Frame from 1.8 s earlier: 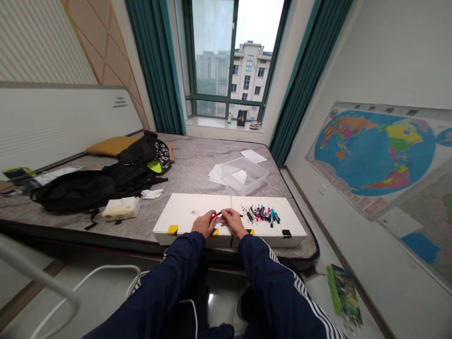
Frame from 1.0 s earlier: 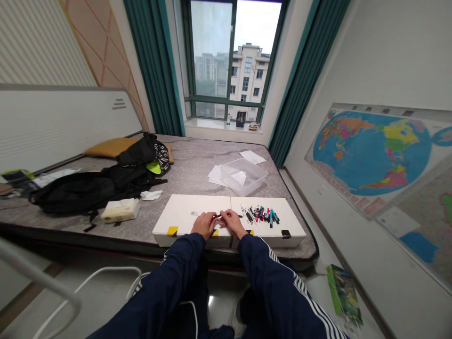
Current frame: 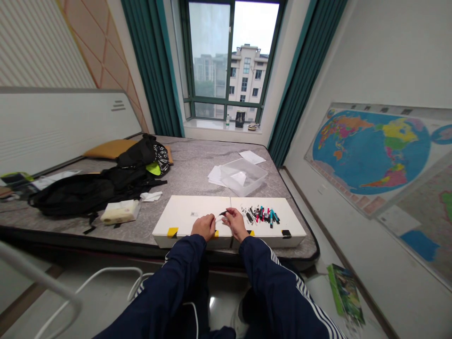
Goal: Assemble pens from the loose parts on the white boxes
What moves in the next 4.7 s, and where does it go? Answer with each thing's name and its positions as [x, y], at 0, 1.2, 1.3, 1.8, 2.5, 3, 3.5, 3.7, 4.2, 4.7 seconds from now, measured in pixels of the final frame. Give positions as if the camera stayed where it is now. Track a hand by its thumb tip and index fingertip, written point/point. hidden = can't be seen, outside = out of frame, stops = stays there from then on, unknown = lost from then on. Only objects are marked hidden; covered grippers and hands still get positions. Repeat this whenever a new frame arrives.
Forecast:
red pen with black grip: [215, 221] [216, 218] [216, 217] [217, 218] [215, 219] [216, 220] [212, 219] [210, 219] stops
short black pen section: [223, 214] [251, 206] [250, 209] hidden hidden hidden hidden hidden hidden hidden
left hand: [214, 220]/[214, 221] [216, 219]/[213, 223] [216, 219]/[213, 223] [216, 218]/[213, 222] [215, 218]/[213, 222] [215, 219]/[213, 222] [213, 220]/[213, 222] [211, 221]/[213, 222] [203, 217]/[208, 216] [206, 217]/[208, 216]
right hand: [225, 214]/[227, 211] [254, 207]/[252, 206] [253, 210]/[251, 209] [226, 214]/[226, 220] [252, 209]/[255, 211] [219, 217]/[221, 224] [247, 201]/[246, 206] [256, 204]/[258, 208] [217, 214]/[219, 217] [211, 214]/[213, 218]

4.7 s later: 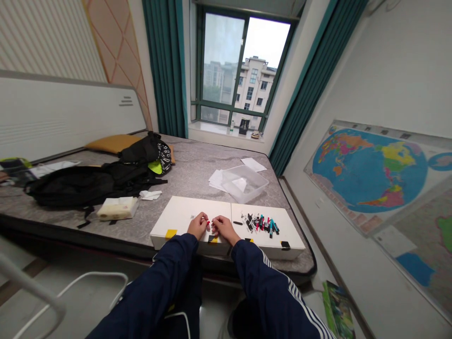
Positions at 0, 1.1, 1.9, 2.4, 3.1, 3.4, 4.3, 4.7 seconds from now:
red pen with black grip: [208, 222] [210, 217] [210, 218] [209, 220] [211, 219] [209, 219] [199, 211] [200, 211]
left hand: [207, 222]/[208, 221] [207, 214]/[202, 214] [205, 212]/[203, 221] [204, 212]/[204, 224] [207, 213]/[205, 223] [205, 211]/[204, 225] [192, 208]/[197, 219] unknown

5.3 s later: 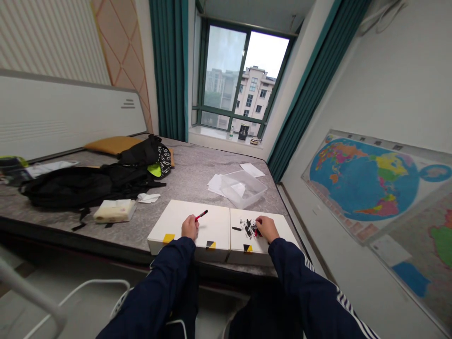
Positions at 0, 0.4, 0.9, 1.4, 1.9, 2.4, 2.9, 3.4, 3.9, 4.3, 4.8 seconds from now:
red pen with black grip: [200, 216] [204, 218] [212, 220] [265, 223] [264, 229] hidden hidden hidden hidden hidden hidden
left hand: [195, 216]/[197, 223] [199, 215]/[199, 224] [199, 214]/[203, 222] [200, 217]/[203, 220] [204, 219]/[204, 216] [217, 223]/[216, 221] [242, 242]/[244, 242] [250, 234]/[249, 241] [239, 230]/[238, 237] [244, 227]/[246, 226] [242, 228]/[244, 226]
right hand: [258, 223]/[255, 223] [241, 225]/[239, 224] [219, 219]/[219, 219] [268, 224]/[265, 222] [265, 229]/[265, 228] [241, 232]/[238, 227] [240, 242]/[237, 240] [252, 241]/[251, 242] [268, 228]/[268, 231] [268, 241]/[269, 245] [266, 280]/[266, 285]

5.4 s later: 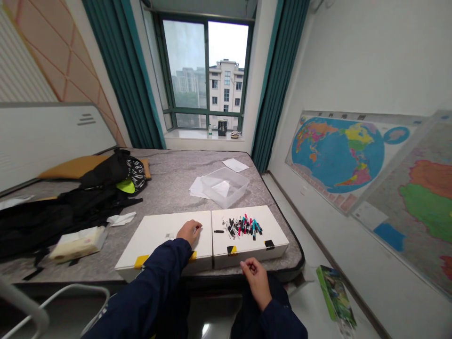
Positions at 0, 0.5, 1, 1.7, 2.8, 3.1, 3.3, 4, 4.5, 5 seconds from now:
black pen barrel: [219, 232] [219, 232] [219, 232] [219, 232] [219, 232] [217, 230] [212, 226] [197, 227] stops
left hand: [199, 228]/[201, 227] [194, 234]/[194, 221] [194, 234]/[195, 221] [193, 233]/[195, 223] [188, 236]/[193, 229] [188, 236]/[194, 229] [195, 235]/[198, 226] [196, 229]/[198, 225] stops
right hand: [242, 263]/[244, 267] [221, 237]/[225, 243] [218, 244]/[221, 250] [221, 247]/[222, 252] [221, 227]/[218, 230] [221, 230]/[218, 232] [211, 229]/[209, 227] [225, 226]/[224, 227] [233, 229]/[232, 229] [227, 219]/[225, 217]

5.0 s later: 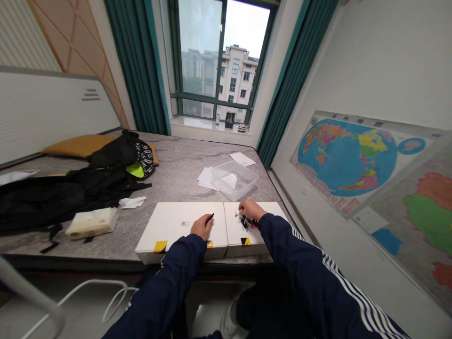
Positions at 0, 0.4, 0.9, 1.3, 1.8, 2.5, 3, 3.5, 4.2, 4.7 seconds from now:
right hand: [241, 212]/[239, 211] [239, 211]/[237, 210] [238, 214]/[236, 213] [237, 213]/[235, 210] [248, 212]/[246, 213] [246, 219]/[244, 218] [243, 223]/[241, 223] stops

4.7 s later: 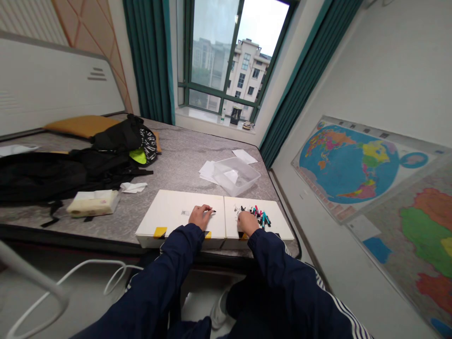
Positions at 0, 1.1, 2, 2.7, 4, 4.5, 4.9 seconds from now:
small pen tip piece: [239, 218] [222, 216] [220, 210] [220, 211] [217, 211] stops
right hand: [241, 220]/[241, 220] [223, 214]/[222, 214] [219, 209]/[220, 210] [220, 208]/[221, 209] [218, 211]/[218, 211] stops

